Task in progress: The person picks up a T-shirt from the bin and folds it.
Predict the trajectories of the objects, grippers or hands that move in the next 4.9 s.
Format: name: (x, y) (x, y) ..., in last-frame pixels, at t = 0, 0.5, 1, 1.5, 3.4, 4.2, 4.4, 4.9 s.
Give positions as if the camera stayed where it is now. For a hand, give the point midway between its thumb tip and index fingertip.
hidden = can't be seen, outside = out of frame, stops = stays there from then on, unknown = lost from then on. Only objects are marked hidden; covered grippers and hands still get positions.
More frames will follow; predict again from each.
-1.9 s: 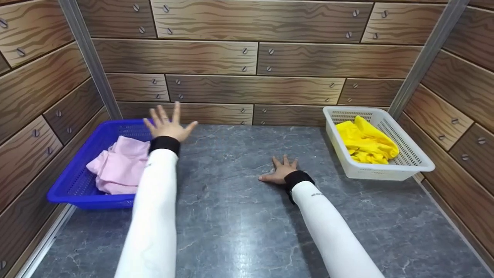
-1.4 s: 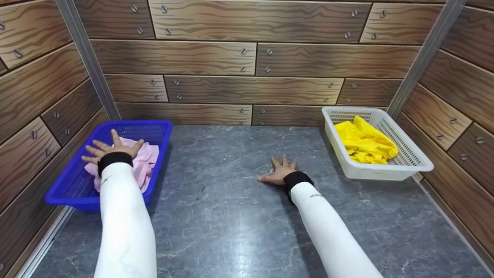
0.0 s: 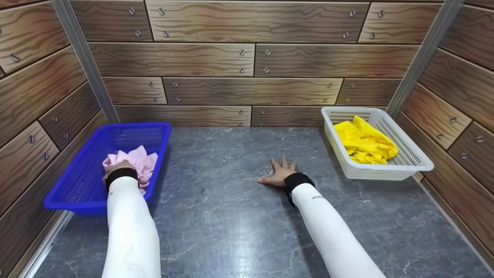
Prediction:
pink T-shirt: (134, 163) (128, 124) (186, 107) (228, 151) (262, 171) (282, 165) (271, 180) (254, 202)
left hand: (134, 168) (130, 130) (186, 114) (225, 152) (259, 160) (190, 134) unknown
right hand: (274, 172) (273, 172) (274, 172) (271, 170) (280, 161) unknown

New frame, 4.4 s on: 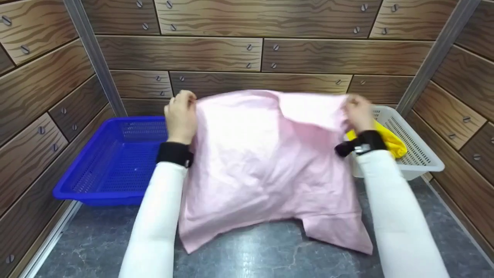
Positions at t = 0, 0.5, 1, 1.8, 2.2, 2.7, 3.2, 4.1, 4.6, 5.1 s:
pink T-shirt: (277, 176) (259, 198) (263, 193) (263, 183) (264, 182) (264, 183) (264, 182) (263, 182) (264, 185) (267, 185)

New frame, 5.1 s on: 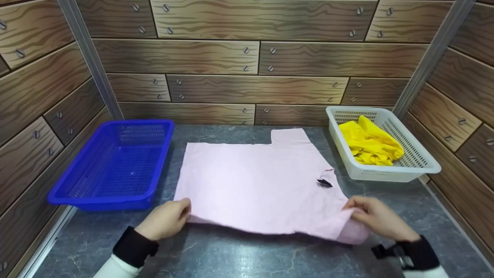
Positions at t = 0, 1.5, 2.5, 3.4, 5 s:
pink T-shirt: (264, 188) (262, 178) (261, 178) (262, 186) (262, 192)
left hand: (198, 216) (182, 189) (207, 189) (206, 204) (203, 155)
right hand: (349, 214) (347, 202) (324, 184) (323, 201) (321, 155)

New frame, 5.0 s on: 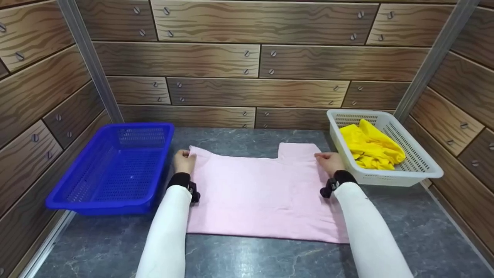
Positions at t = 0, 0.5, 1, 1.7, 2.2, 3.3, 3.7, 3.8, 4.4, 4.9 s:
pink T-shirt: (262, 196) (264, 201) (264, 208) (264, 208) (264, 209) (262, 208) (262, 200) (262, 197) (255, 191) (262, 192)
left hand: (203, 158) (191, 168) (192, 183) (192, 197) (192, 197) (217, 200) (217, 198) (217, 198) (226, 202) (247, 218)
right hand: (321, 159) (339, 174) (336, 193) (334, 184) (332, 218) (310, 213) (310, 198) (308, 191) (293, 187) (280, 175)

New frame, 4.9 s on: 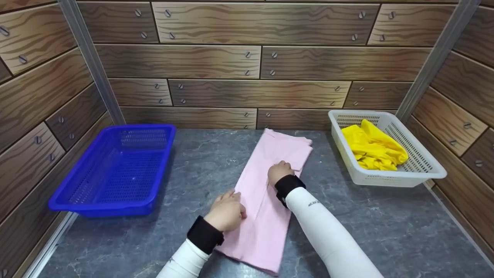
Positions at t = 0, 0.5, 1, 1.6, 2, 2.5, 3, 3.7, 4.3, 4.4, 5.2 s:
pink T-shirt: (264, 193) (265, 188) (267, 188) (269, 188) (269, 188) (269, 185) (268, 184) (270, 198) (271, 186) (271, 183) (269, 182)
left hand: (249, 219) (265, 219) (266, 236) (270, 250) (270, 240) (270, 233) (265, 238) (257, 243) (259, 177) (259, 170) (247, 179)
right hand: (282, 177) (278, 169) (284, 184) (286, 233) (289, 241) (286, 238) (303, 239) (312, 244) (302, 184) (300, 176) (302, 185)

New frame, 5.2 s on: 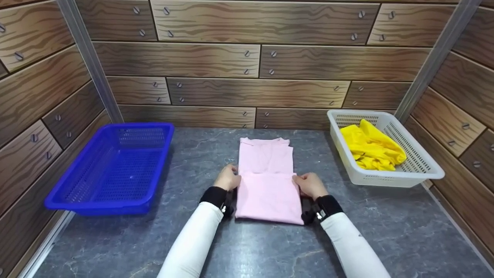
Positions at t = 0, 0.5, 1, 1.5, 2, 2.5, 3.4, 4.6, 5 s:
pink T-shirt: (267, 181) (267, 182) (267, 182) (267, 183) (267, 183) (267, 182) (267, 179) (273, 194) (269, 185)
left hand: (245, 178) (247, 209) (247, 213) (245, 220) (254, 220) (258, 219) (254, 210) (252, 181) (250, 167)
right hand: (301, 184) (305, 211) (308, 220) (308, 224) (299, 216) (286, 221) (296, 209) (305, 181) (296, 165)

